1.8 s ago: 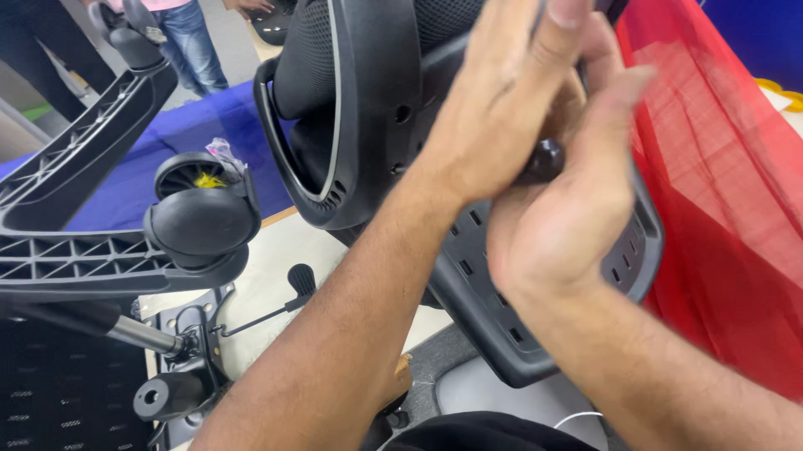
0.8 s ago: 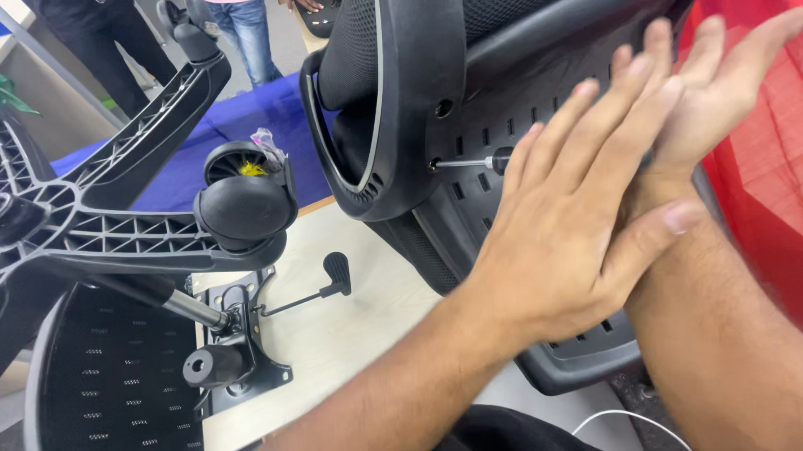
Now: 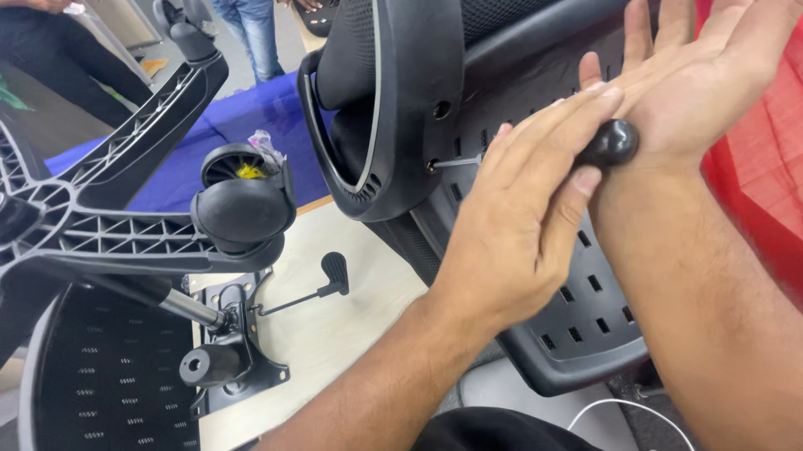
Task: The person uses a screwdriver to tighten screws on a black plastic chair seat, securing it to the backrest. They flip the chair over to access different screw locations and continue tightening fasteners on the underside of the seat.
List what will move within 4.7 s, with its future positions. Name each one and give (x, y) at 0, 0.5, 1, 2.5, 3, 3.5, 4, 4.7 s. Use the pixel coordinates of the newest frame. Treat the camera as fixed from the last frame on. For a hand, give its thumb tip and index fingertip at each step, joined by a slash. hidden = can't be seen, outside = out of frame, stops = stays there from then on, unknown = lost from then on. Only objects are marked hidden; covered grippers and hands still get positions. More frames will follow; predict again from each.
black-handled screwdriver: (558, 150) (558, 190) (571, 153) (563, 147) (552, 140) (565, 135) (505, 187) (606, 73)
left hand: (581, 197)/(585, 135) (666, 31)/outside (615, 187)/(611, 125) (592, 188)/(577, 126) (567, 186)/(562, 127) (552, 200)/(582, 100) (526, 162)/(506, 164) (407, 73)/(403, 91)
right hand: outside (683, 141)/(641, 73) (710, 129)/(644, 79) (689, 142)/(644, 80) (760, 17)/outside (739, 53)/outside (543, 209)/(553, 148) (596, 101)/(690, 18)

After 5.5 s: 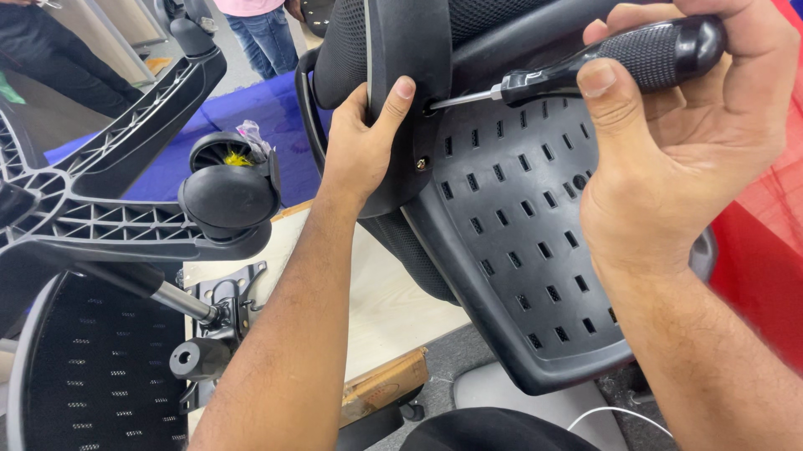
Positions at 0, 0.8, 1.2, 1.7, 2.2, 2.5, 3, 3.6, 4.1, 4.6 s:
black-handled screwdriver: (583, 73) (570, 67) (568, 70) (574, 64) (559, 47) (565, 55) (561, 46) (561, 65) (603, 61) (628, 54)
right hand: (587, 85)/(669, 28) (597, 71)/(671, 12) (602, 66)/(671, 8) (605, 69)/(671, 8) (608, 72)/(669, 10) (613, 73)/(673, 10) (575, 63)/outside (556, 90)/outside (600, 81)/outside (631, 72)/outside

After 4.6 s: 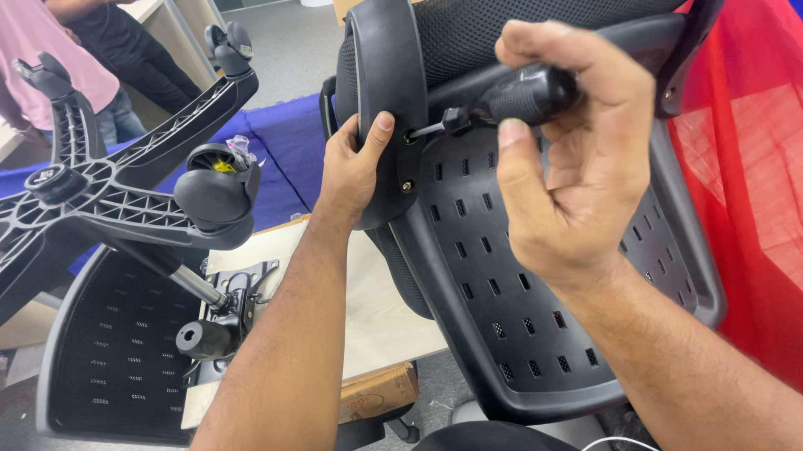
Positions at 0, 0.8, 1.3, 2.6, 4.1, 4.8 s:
black-handled screwdriver: (489, 109) (480, 113) (593, 146) outside outside outside
left hand: (388, 114)/(393, 119) (392, 116)/(397, 124) (384, 119)/(378, 124) outside outside outside
right hand: (502, 122)/(536, 53) (482, 133)/(529, 62) (586, 154)/(687, 101) outside outside outside

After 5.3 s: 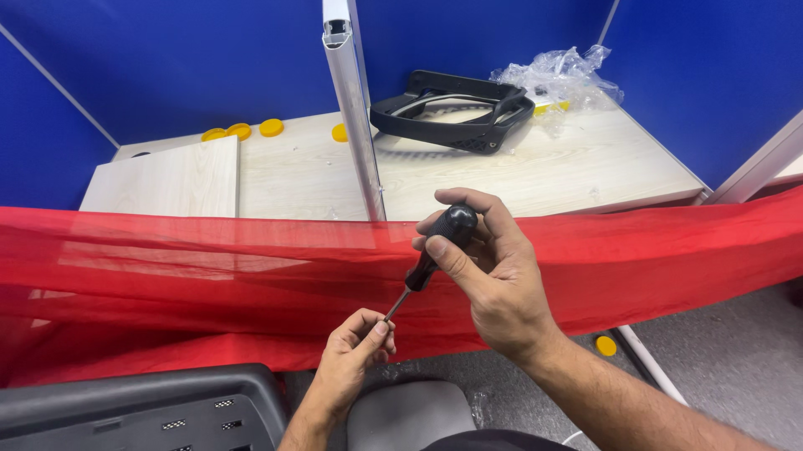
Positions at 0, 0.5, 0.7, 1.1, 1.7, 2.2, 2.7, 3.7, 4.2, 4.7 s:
black-handled screwdriver: (430, 258) (424, 265) (417, 271) (385, 326) (399, 291) (338, 329) (185, 344) outside outside outside
left hand: (384, 320)/(393, 330) (357, 308)/(360, 331) (342, 306)/(351, 342) (2, 445)/(116, 405) (424, 346)/(427, 325) (285, 349)/(295, 339) (139, 435)/(126, 415) outside outside outside
right hand: (439, 246)/(440, 200) (442, 244)/(453, 193) (435, 248)/(438, 195) (394, 301)/(377, 224) (400, 278)/(396, 226) (352, 333)/(349, 310) (186, 349)/(165, 342) outside outside outside

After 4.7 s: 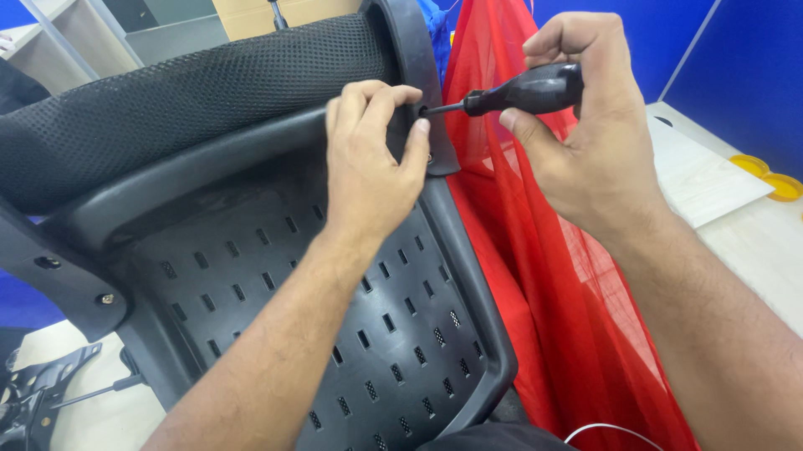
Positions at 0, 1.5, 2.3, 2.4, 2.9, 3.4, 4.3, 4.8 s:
black-handled screwdriver: (506, 96) (488, 106) (492, 100) (498, 102) (491, 112) (493, 114) (498, 85) (496, 87)
left hand: (426, 131)/(416, 84) (480, 122)/(465, 81) (483, 125)/(475, 86) (487, 123)/(489, 82) (485, 118)/(480, 86) (490, 130)/(485, 82) (377, 115)/(364, 92) (375, 112)/(364, 101)
right hand: (505, 117)/(533, 60) (467, 109)/(530, 21) (511, 110)/(556, 41) (512, 114)/(545, 36) (502, 120)/(555, 45) (510, 128)/(538, 54) (499, 73)/(542, 35) (497, 73)/(541, 38)

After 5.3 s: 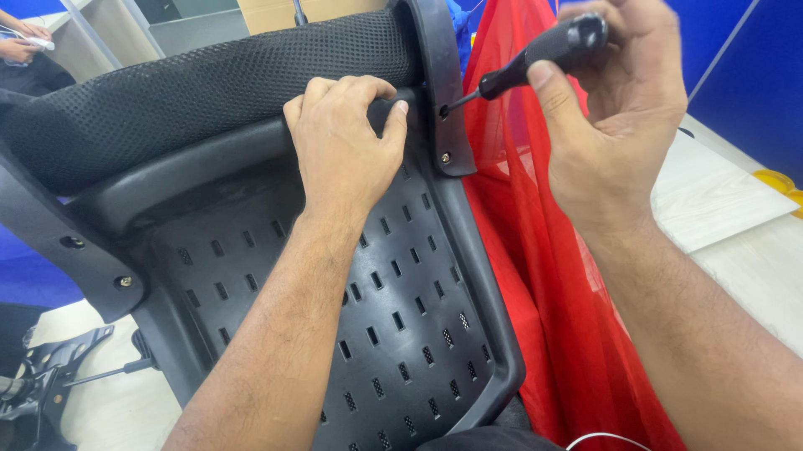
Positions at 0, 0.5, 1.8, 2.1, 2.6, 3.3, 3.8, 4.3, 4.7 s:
black-handled screwdriver: (522, 69) (514, 66) (513, 75) (512, 73) (516, 74) (497, 82) (536, 229) (516, 253) (512, 249)
black chair seat with backrest and armrests: (296, 222) (296, 222) (296, 222) (296, 222) (296, 222) (296, 222) (296, 222) (318, 220) (314, 219)
left hand: (400, 106)/(391, 98) (401, 107)/(392, 101) (398, 107)/(390, 105) (397, 110)/(389, 108) (396, 109)/(388, 107) (398, 114)/(391, 104) (245, 249)/(239, 241) (182, 298)/(166, 306) (178, 297)/(161, 307)
right hand: (536, 72)/(584, 11) (529, 65)/(558, 24) (548, 62)/(561, 9) (538, 65)/(556, 16) (551, 65)/(563, 11) (505, 107)/(537, 48) (494, 187)/(500, 159) (456, 198)/(479, 218) (453, 197)/(479, 215)

